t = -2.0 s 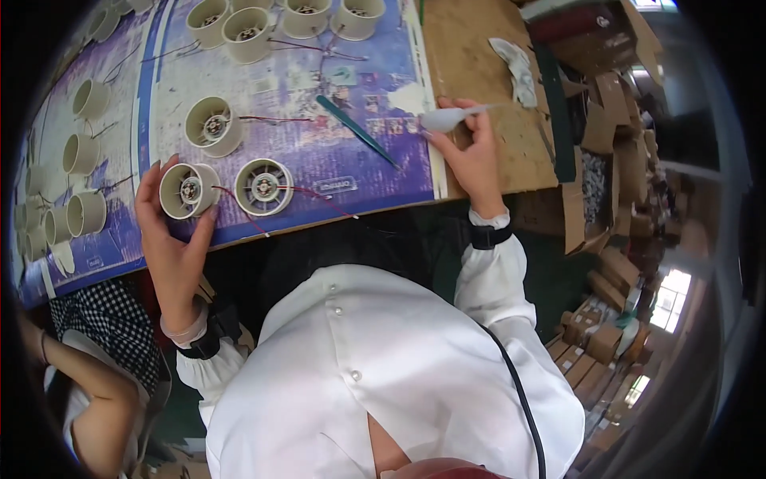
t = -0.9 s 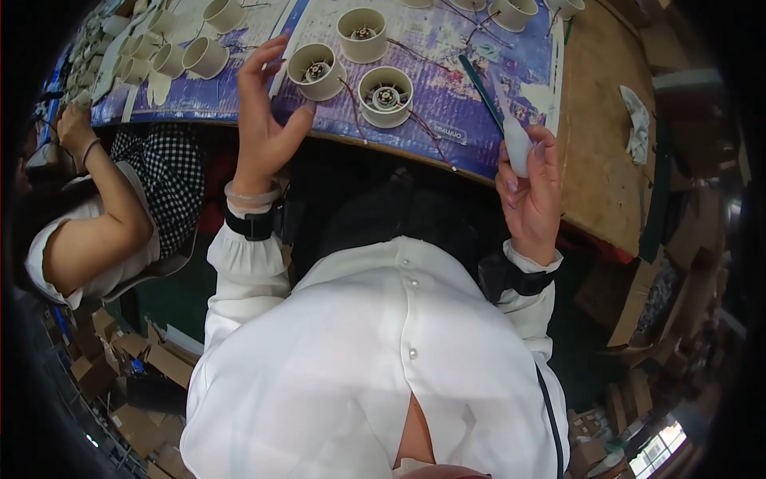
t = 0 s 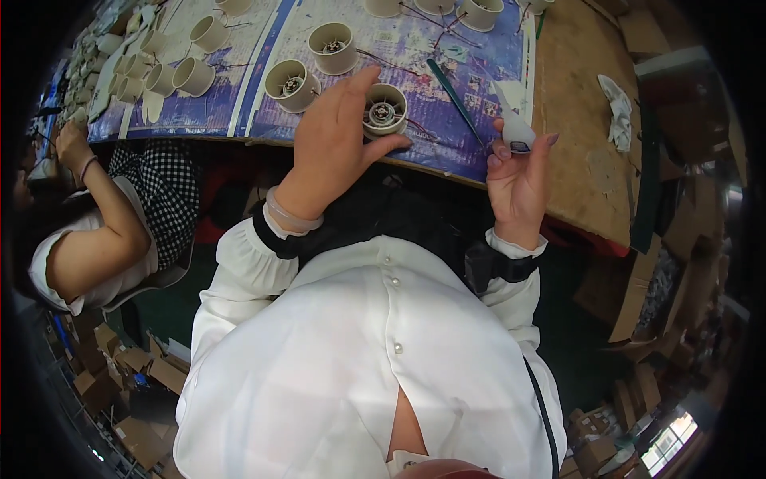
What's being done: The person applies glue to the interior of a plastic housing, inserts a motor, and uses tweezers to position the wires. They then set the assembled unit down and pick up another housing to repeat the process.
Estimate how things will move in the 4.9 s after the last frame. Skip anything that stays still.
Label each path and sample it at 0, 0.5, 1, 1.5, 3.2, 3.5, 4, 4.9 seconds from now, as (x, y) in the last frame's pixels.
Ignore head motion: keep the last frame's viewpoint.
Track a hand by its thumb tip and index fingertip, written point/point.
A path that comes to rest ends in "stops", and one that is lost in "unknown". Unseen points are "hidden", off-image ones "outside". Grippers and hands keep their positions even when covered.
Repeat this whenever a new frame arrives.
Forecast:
small white glue bottle: (517, 132) (517, 122) (504, 131) (494, 136) (501, 153) (502, 159) (500, 164) (510, 173)
cream housing with motor and wires: (383, 110) (341, 94) (316, 101) (319, 105) (364, 133) (360, 131) (368, 135) (366, 140)
left hand: (402, 141)/(381, 74) (375, 130)/(335, 70) (346, 133)/(302, 64) (352, 141)/(305, 66) (384, 163)/(352, 100) (385, 167)/(347, 99) (389, 170)/(350, 102) (390, 171)/(351, 107)
right hand: (550, 136)/(517, 110) (538, 131)/(517, 109) (515, 134)/(507, 114) (503, 132)/(499, 115) (503, 145)/(504, 127) (502, 158)/(503, 140) (496, 163)/(503, 143) (493, 174)/(513, 150)

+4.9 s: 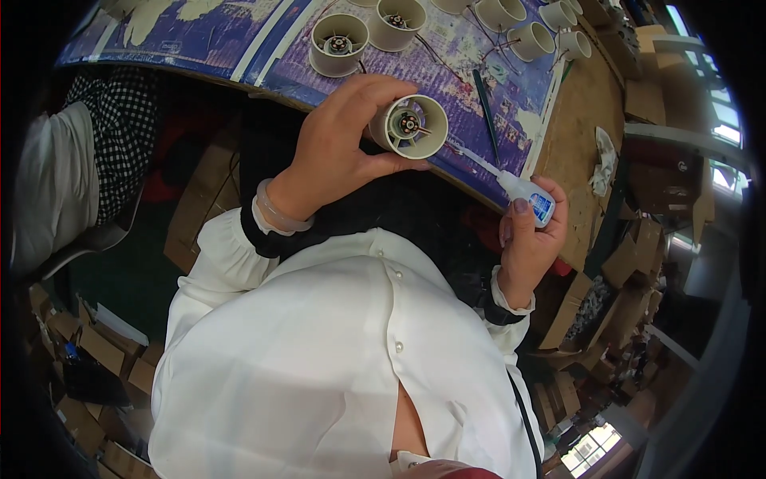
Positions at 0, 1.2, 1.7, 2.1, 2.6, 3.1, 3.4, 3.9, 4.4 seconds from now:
small white glue bottle: (527, 198) (533, 208) (532, 207) (534, 202) (530, 197) (541, 190) (513, 150) (493, 127) (500, 136)
cream housing with motor and wires: (337, 44) (337, 44) (337, 44) (337, 44) (337, 44) (337, 44) (337, 44) (337, 44) (363, 42)
cream housing with motor and wires: (410, 127) hidden (407, 130) (411, 123) (408, 120) (339, 105) (225, 29) (269, 22) (269, 22)
right hand: (516, 195)/(532, 178) (508, 207)/(537, 189) (518, 200)/(543, 186) (519, 194)/(544, 181) (507, 195)/(533, 181) (544, 190)/(543, 170) (530, 153)/(516, 131) (505, 123)/(493, 111) (506, 131)/(500, 117)

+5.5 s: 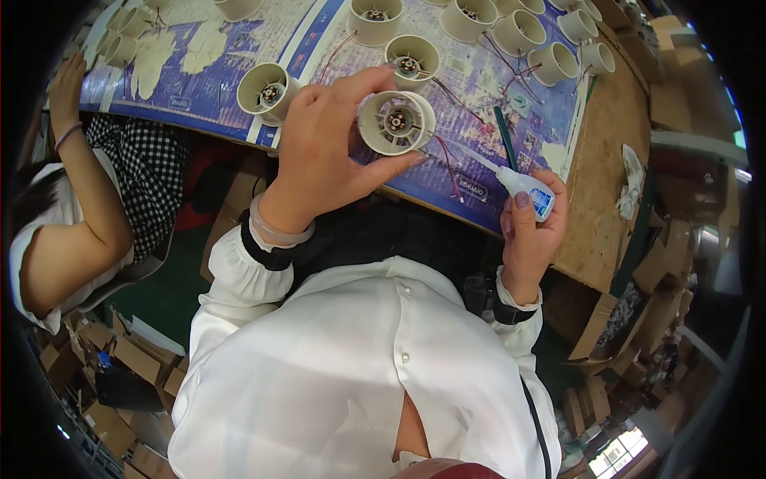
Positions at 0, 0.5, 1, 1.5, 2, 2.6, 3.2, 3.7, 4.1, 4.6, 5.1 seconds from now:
small white glue bottle: (527, 192) (531, 191) (535, 190) (534, 190) (535, 194) (558, 198) (553, 192) (549, 187) (539, 189) stops
cream housing with motor and wires: (396, 122) (406, 129) (409, 128) (413, 130) (412, 129) (355, 124) (265, 72) stops
cream housing with motor and wires: (410, 60) (410, 60) (410, 60) (410, 60) (410, 60) (410, 60) (410, 60) (419, 115) (413, 113) (425, 123) (434, 132)
left hand: (410, 156)/(391, 73) (420, 160)/(411, 90) (420, 159)/(414, 97) (420, 159)/(418, 100) (423, 161)/(418, 99) (365, 140)/(363, 88) (400, 89)/(431, 24) (435, 151)/(420, 77) (429, 150)/(416, 70) (432, 162)/(434, 79) (431, 164)/(451, 91)

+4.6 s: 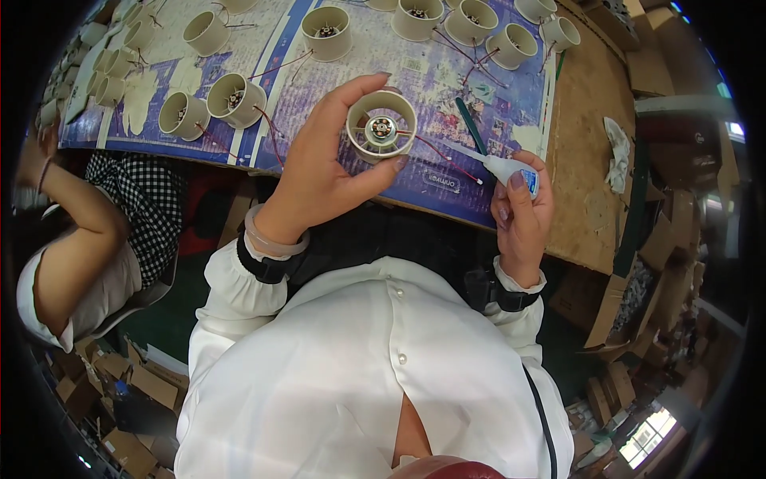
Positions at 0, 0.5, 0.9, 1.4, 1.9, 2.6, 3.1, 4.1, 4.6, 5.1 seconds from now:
small white glue bottle: (511, 174) (513, 175) (515, 176) (520, 184) (520, 186) (527, 187) (531, 187) (537, 181) (531, 190) (518, 176)
cream housing with motor and wires: (382, 125) (392, 131) (394, 137) (392, 138) (392, 140) (390, 140) (382, 137) (245, 86) stops
cream housing with motor and wires: (327, 32) (327, 32) (327, 32) (327, 32) (327, 32) (327, 32) (327, 32) (327, 32) (372, 99) (363, 104)
left hand: (395, 161)/(382, 81) (396, 162)/(397, 89) (394, 167)/(399, 98) (393, 169)/(395, 100) (396, 170)/(394, 102) (395, 171)/(392, 103) (382, 164)/(382, 99) (314, 69)/(311, 14) (369, 110)/(351, 56) (380, 143)/(370, 74)
right hand: (517, 170)/(512, 152) (515, 170)/(514, 151) (512, 172)/(516, 153) (509, 182)/(526, 160) (508, 185)/(526, 162) unknown

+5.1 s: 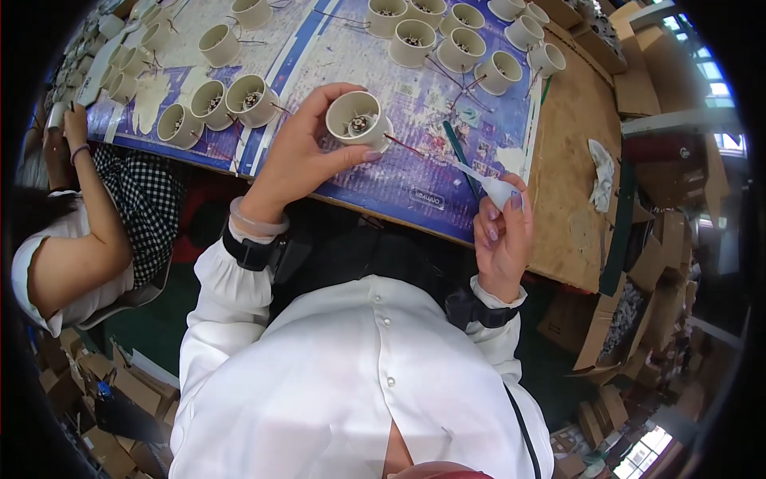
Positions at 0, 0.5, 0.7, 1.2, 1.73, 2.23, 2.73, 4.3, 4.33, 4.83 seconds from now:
small white glue bottle: (500, 193) (493, 196) (490, 197) (490, 196) (484, 195) (484, 195) (486, 197) (525, 212) (532, 213) (565, 209)
cream housing with motor and wires: (358, 122) (354, 136) (357, 139) (366, 142) (373, 148) (374, 151) hidden (362, 149) (360, 151) (318, 145)
left hand: (372, 159)/(366, 95) (370, 179)/(356, 99) (372, 182)/(360, 102) (381, 187)/(371, 105) (388, 188)/(375, 117) (381, 184)/(374, 118) unknown
right hand: (515, 193)/(501, 173) (500, 194)/(494, 176) (495, 194)/(491, 178) (495, 192)/(491, 178) (492, 193)/(489, 176) (487, 191)/(492, 175) (485, 194)/(498, 176) (543, 212)/(530, 197) (553, 215)/(537, 200) (555, 202)/(559, 190)

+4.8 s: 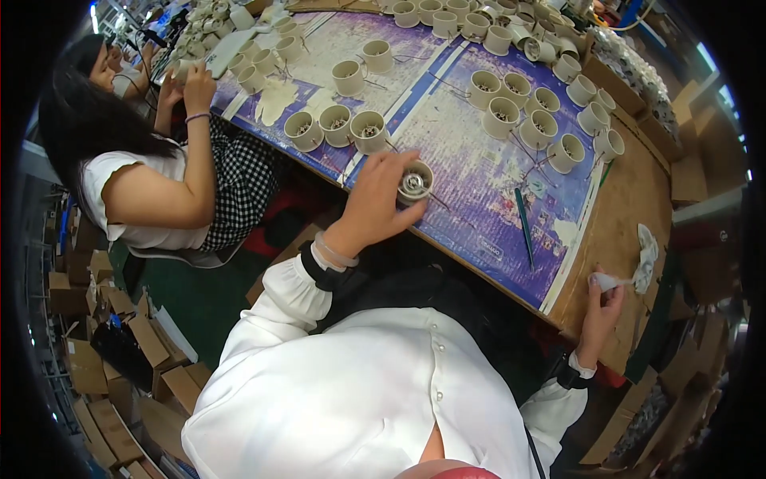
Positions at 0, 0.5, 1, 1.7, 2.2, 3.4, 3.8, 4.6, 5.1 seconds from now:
cream housing with motor and wires: (337, 125) (337, 125) (337, 125) (343, 106) (318, 97) (307, 109) (300, 100) stops
cream housing with motor and wires: (304, 131) (304, 131) (308, 127) (313, 110) (291, 103) (260, 103) (263, 103) stops
cream housing with motor and wires: (369, 131) (369, 131) (369, 131) (383, 93) (323, 79) (317, 80) stops
cream housing with motor and wires: (414, 182) (400, 163) (410, 153) (413, 82) (347, 65) hidden (348, 62) stops
left hand: (420, 201)/(419, 156) (382, 176)/(354, 128) (354, 153)/(293, 112) (348, 130)/(298, 91) (327, 115)/(285, 82) (314, 117)/(308, 114) (313, 109)/(307, 103) (527, 116)/(522, 70) (515, 72)/(499, 33)
right hand: (599, 278)/(604, 268) (610, 294)/(624, 292) (404, 180)/(407, 124) (397, 110)/(411, 53) (343, 93)/(338, 45) (331, 87)/(322, 80) (334, 104)/(330, 82) (511, 289)/(514, 278) (530, 297)/(536, 288)

